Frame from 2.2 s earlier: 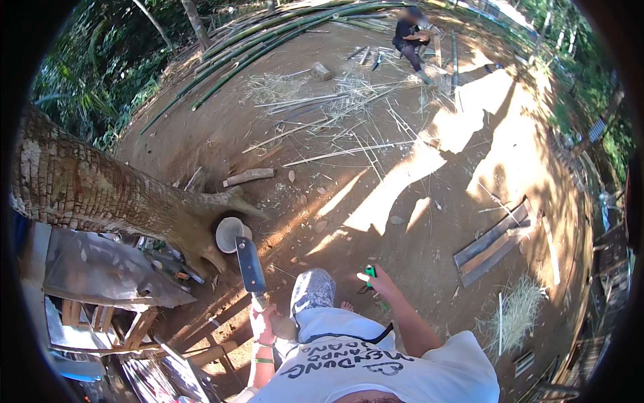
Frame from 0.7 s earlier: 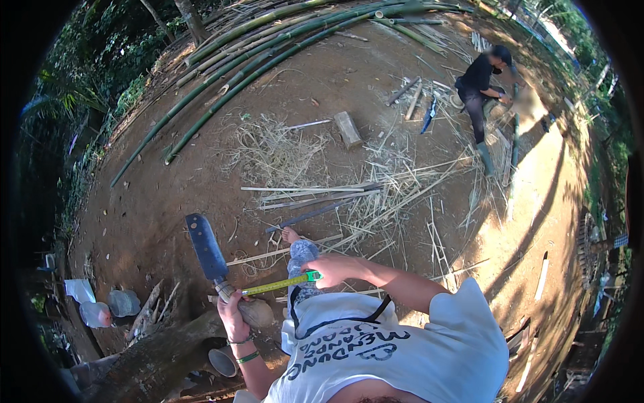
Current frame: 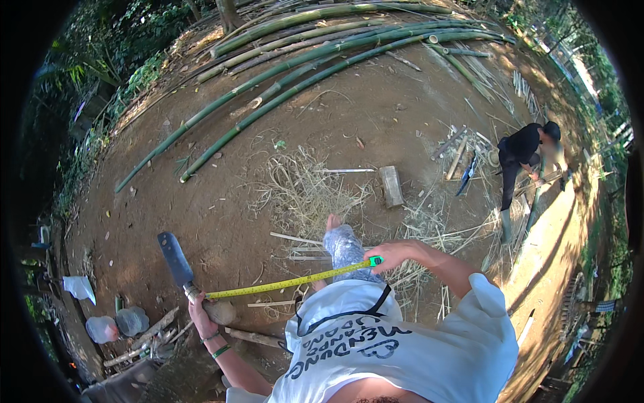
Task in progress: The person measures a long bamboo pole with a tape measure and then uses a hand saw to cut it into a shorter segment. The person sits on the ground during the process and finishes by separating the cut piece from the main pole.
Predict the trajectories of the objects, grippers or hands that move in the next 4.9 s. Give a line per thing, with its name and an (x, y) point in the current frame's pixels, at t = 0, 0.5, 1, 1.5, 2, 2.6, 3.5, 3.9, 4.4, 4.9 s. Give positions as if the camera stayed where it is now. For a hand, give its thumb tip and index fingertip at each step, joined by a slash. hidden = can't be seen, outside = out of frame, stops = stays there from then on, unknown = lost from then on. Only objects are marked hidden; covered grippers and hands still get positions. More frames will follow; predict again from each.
machete with dark blade: (178, 264) (194, 194) (202, 179) (212, 188) (215, 202) stops
green and black tape measure: (375, 261) (354, 164) (341, 118) (275, 93) (236, 120) (225, 137) (225, 136) (232, 130) stops
left hand: (201, 294)/(200, 292) (203, 219)/(205, 222) (218, 199)/(220, 203) (225, 198)/(230, 207) (238, 208)/(230, 218) (230, 179)/(219, 188) unknown
right hand: (373, 274)/(367, 263) (353, 170)/(350, 170) (337, 122)/(339, 125) (270, 98)/(275, 97) (234, 124)/(236, 123) (224, 139)/(227, 139) (224, 139)/(227, 138) (230, 134)/(233, 133) stops

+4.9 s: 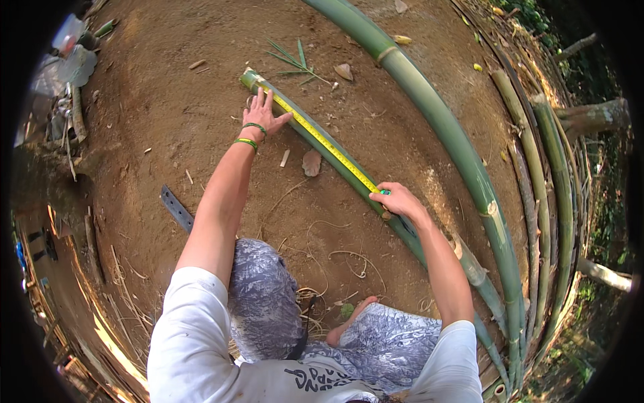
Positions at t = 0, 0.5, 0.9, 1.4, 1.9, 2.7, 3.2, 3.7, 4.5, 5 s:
green and black tape measure: (384, 192) (446, 269) (462, 297) (464, 307) (462, 306) (465, 306) (463, 305) (461, 302) (462, 300) (470, 310)
left hand: (291, 115)/(269, 90) (277, 114)/(264, 91) (267, 105)/(247, 79) (254, 99)/(260, 88) (257, 100)/(248, 75) (287, 108)/(255, 86) (369, 198)/(377, 157) (409, 292)/(433, 268) (416, 291)/(434, 262) (406, 291)/(429, 258)
right hand: (372, 197)/(378, 192) (441, 277)/(446, 259) (462, 303)/(466, 291) (462, 313)/(460, 303) (459, 312)/(457, 303) (464, 314)/(463, 303) (460, 313)/(459, 303) (457, 308)/(457, 300) (460, 305)/(460, 297) (469, 319)/(468, 307)

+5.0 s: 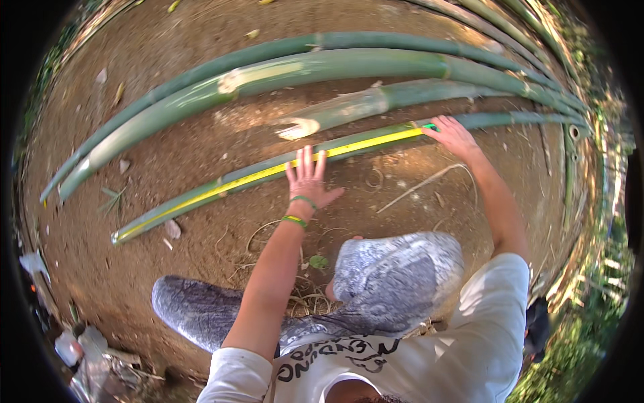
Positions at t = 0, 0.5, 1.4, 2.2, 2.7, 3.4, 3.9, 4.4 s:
green and black tape measure: (429, 128) (471, 134) (469, 137) (513, 123) (521, 125) (532, 125) stops
left hand: (341, 193)/(318, 150) (333, 206)/(306, 160) (334, 216)/(304, 167) (307, 219)/(272, 167) (300, 221)/(266, 169) (293, 221)/(262, 169) (292, 222)/(262, 168) (301, 224)/(262, 169)
right hand: (439, 135)/(423, 127) (478, 142)/(469, 135) (479, 140)/(471, 133) (519, 129)/(514, 123) (529, 131)/(524, 124) (538, 130)/(532, 122) (536, 130)/(528, 123) (535, 131)/(526, 124)

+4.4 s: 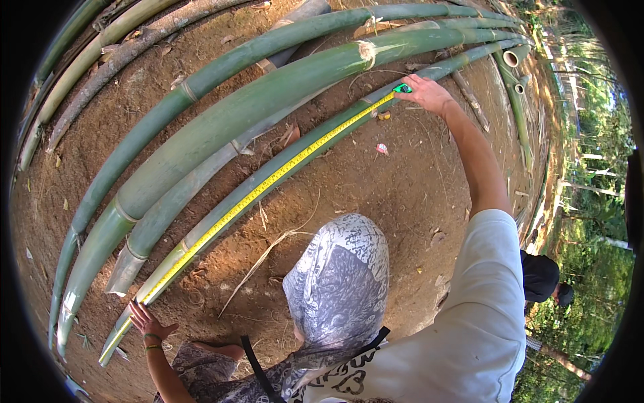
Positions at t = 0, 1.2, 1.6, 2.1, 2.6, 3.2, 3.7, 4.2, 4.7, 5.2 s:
green and black tape measure: (401, 90) (392, 94) (390, 91) (390, 92) (394, 95) (382, 98) (387, 94) (395, 95) (422, 118) (440, 136)
left hand: (179, 329)/(135, 301) (186, 303)/(152, 283) (286, 188)/(292, 158) (376, 117)/(366, 96) (390, 107)/(367, 97) (379, 108)/(358, 94) stops
right hand: (415, 96)/(396, 94) (394, 103)/(393, 101) (391, 100)/(391, 99) (389, 102)/(392, 102) (396, 109)/(393, 107) (388, 102)/(382, 97) (387, 94)/(372, 84) (400, 96)/(388, 87) (445, 147)/(440, 136) (443, 146)/(446, 134)

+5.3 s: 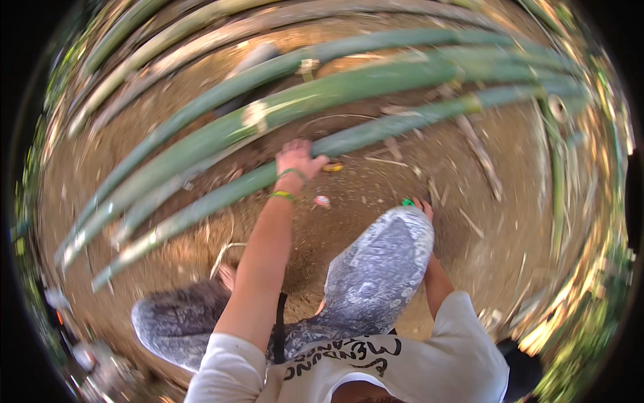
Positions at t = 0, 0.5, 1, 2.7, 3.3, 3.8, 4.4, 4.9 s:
hand saw with black and white handle: hidden (457, 351) (457, 351) hidden (474, 357) (470, 248) (445, 230) (374, 225)
long green bamboo pole: (307, 156) (307, 156) (307, 156) (272, 180) (313, 177) (343, 187) (340, 192) (339, 194)
left hand: (319, 158)/(301, 143) (318, 137)/(299, 129) (315, 125)/(298, 116) (263, 157)/(258, 154) (298, 165)/(292, 159) (335, 181)/(316, 174) (341, 186)/(325, 178) (342, 189)/(328, 178)
right hand: (407, 212)/(414, 198) (349, 311)/(354, 308) (367, 361)/(364, 361) (466, 328)/(472, 327) (497, 342)/(505, 338) (436, 311)/(453, 300) (423, 262)/(423, 258) (380, 272)/(392, 255)

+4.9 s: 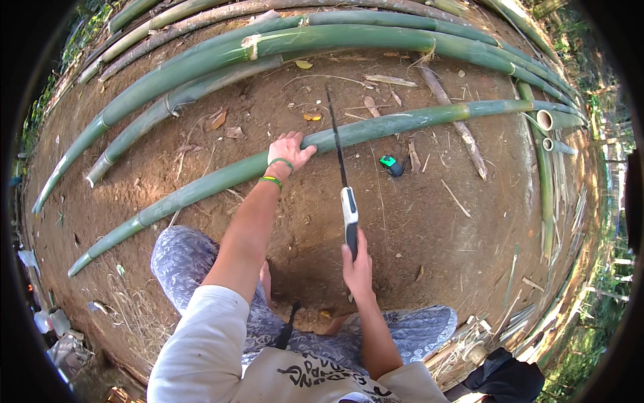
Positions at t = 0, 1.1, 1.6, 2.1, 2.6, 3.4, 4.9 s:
hand saw with black and white handle: (347, 198) (340, 215) (338, 214) (332, 202) (333, 204) (325, 179) (325, 177)
right hand: (345, 248)/(362, 229) (340, 225)/(348, 216) (338, 221)/(347, 212) (332, 209)/(342, 207) (334, 210)/(344, 211) (324, 186)/(335, 188) (325, 180)/(334, 184)

